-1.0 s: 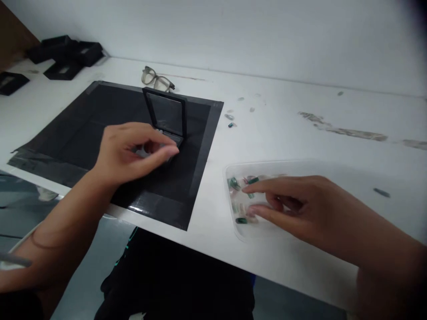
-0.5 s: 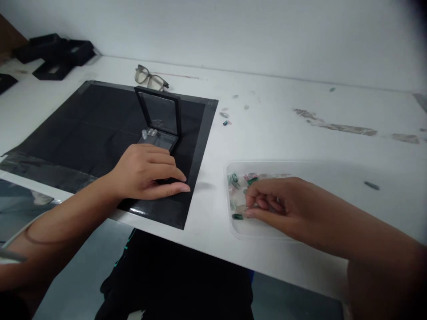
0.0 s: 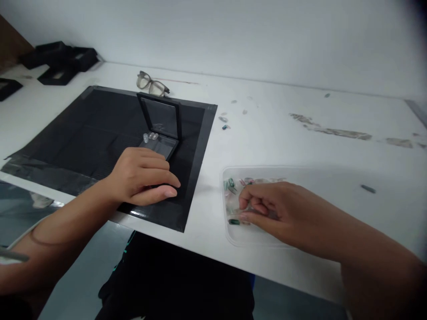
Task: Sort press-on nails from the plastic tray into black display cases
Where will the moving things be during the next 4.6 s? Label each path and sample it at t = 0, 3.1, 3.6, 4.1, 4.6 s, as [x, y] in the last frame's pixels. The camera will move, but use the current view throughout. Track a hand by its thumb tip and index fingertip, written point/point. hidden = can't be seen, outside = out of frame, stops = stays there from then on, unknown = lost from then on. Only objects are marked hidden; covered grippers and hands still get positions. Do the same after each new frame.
silver glitter press-on nail: hidden hidden [226, 230] [225, 239] [225, 248]
left hand: [178, 190]/[178, 188] [175, 263]/[188, 253] [212, 243]/[220, 239] [216, 247]/[213, 248] unknown

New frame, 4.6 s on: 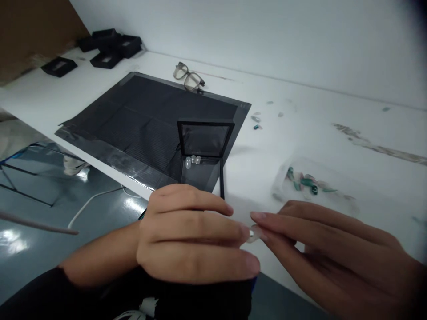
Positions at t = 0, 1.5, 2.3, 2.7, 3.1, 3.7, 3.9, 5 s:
silver glitter press-on nail: [253, 234] [236, 243] [214, 164] [212, 165] [207, 164] hidden hidden [208, 163]
right hand: [267, 224]/[248, 219] [222, 250]/[234, 241] [205, 167]/[214, 164] [207, 169]/[213, 170] [206, 170]/[208, 168] [207, 171]/[200, 165] [213, 169]/[200, 164] [206, 172]/[202, 168]

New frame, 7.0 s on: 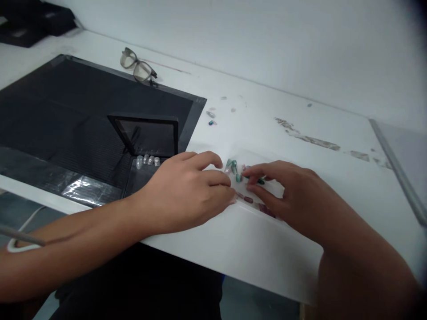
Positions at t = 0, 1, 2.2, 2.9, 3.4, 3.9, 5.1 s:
clear plastic tray of nails: [252, 184] [254, 188] [257, 189] [259, 175] stops
silver glitter press-on nail: hidden hidden hidden [259, 196] [133, 219] [137, 202] [170, 165]
left hand: [231, 194]/[230, 194] [237, 201]/[228, 194] [243, 209]/[238, 192] [253, 196]/[249, 188] [122, 213]/[134, 217] [133, 192]/[133, 190] [131, 176]/[133, 158]
right hand: [252, 182]/[244, 179] [250, 199]/[253, 196] [255, 179]/[258, 181] unknown

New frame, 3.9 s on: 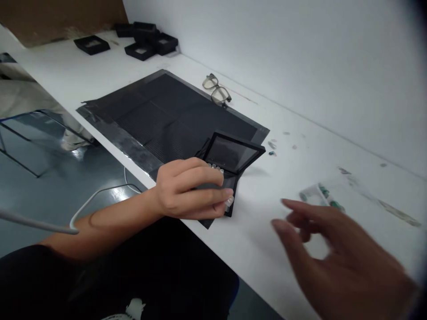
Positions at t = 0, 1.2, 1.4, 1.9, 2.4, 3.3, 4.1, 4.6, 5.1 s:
silver glitter press-on nail: [229, 203] [232, 178] [227, 175] stops
left hand: [225, 194]/[227, 192] [204, 177]/[205, 162] [207, 177]/[205, 163] [207, 177]/[205, 161] [207, 179]/[208, 167] [216, 185]/[217, 160] [212, 185]/[219, 160] [215, 190]/[222, 165] [216, 192]/[220, 165]
right hand: [274, 218]/[283, 202] [233, 182]/[232, 175] [230, 180]/[229, 171] [227, 178]/[228, 169] [230, 181]/[226, 174] [228, 185]/[227, 172] [229, 184]/[228, 173] [224, 185]/[221, 168] [229, 185]/[227, 170]

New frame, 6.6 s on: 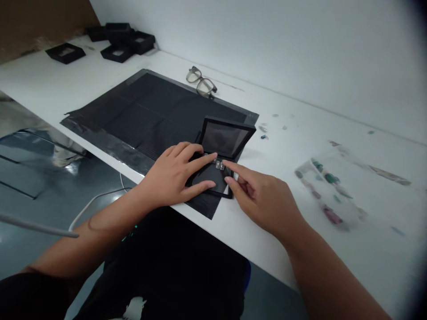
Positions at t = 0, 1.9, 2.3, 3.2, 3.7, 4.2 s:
clear plastic tray of nails: [329, 193] [329, 193] [329, 193] [295, 211] [297, 209] [302, 212]
pale translucent press-on nail: hidden hidden hidden [301, 194] [301, 196] [359, 182]
left hand: [214, 186]/[216, 155] [201, 175]/[210, 161] [197, 178]/[202, 177] [281, 225]/[268, 214] [282, 224]/[268, 215] [282, 223]/[274, 215]

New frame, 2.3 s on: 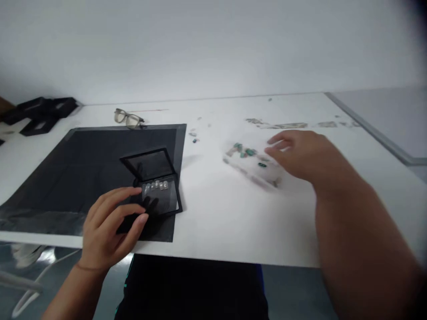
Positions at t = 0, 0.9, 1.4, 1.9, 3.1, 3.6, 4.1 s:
clear plastic tray of nails: [254, 164] [240, 194] [239, 193] [241, 194] [224, 194] stops
pale translucent press-on nail: hidden [238, 178] [238, 180] [244, 159] [235, 212] [231, 237] hidden
left hand: [143, 213]/[145, 211] [226, 216]/[218, 210] [226, 216]/[218, 212] [226, 215]/[221, 210] [233, 223]/[228, 211] [242, 245]/[231, 227] [229, 246]/[224, 227]
right hand: [267, 150]/[269, 147] [241, 179]/[244, 177] [241, 177]/[240, 183] [247, 161]/[246, 164] [244, 210]/[249, 218] [222, 231]/[227, 234] [215, 233]/[216, 227]

